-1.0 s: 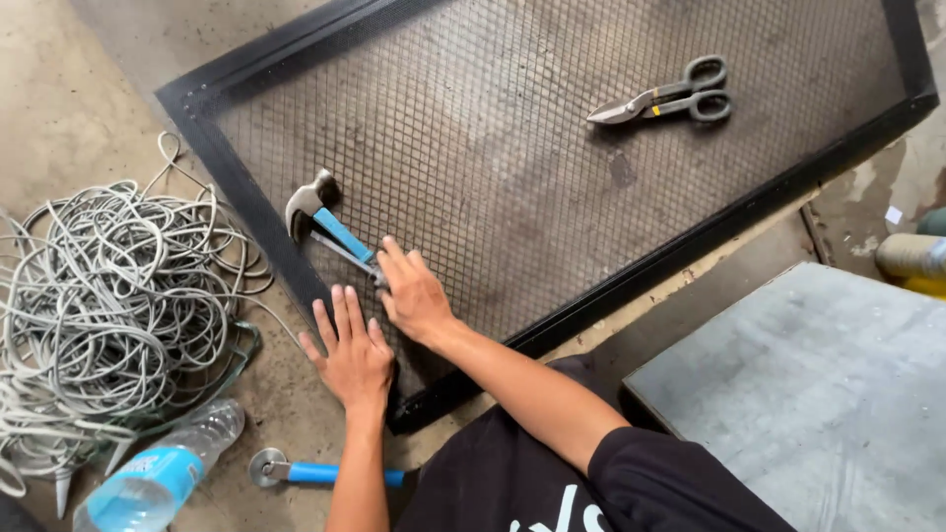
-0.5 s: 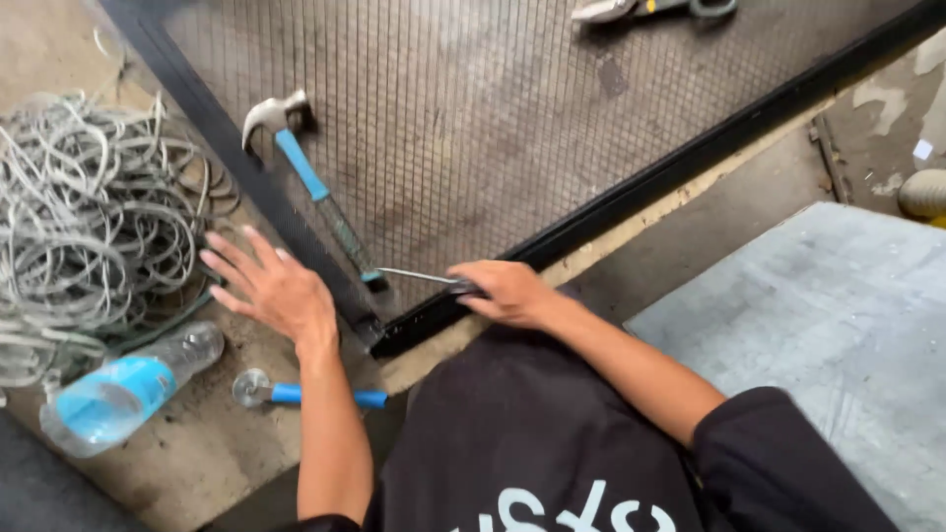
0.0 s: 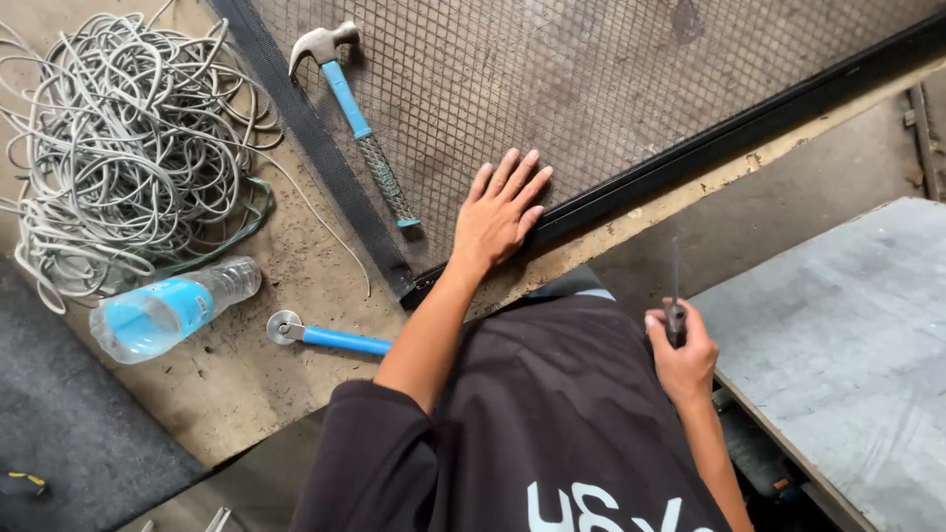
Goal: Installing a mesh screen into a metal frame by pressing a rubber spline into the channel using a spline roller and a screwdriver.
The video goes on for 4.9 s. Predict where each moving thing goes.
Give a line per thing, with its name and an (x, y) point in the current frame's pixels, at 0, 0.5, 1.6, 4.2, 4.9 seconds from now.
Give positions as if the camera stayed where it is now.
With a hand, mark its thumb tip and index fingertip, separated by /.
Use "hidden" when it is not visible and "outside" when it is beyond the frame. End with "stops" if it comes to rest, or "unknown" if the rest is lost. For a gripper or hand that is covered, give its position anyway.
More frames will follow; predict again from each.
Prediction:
black-handled screwdriver: (676, 300) (708, 322) (939, 190) outside (637, 107)
left hand: (546, 211)/(551, 171) (472, 120)/(430, 94) outside (721, 49)/(697, 10) (538, 115)/(513, 82)
right hand: (651, 319)/(668, 299) (686, 338)/(706, 322) (937, 197)/(929, 193) outside (687, 108)/(661, 84)

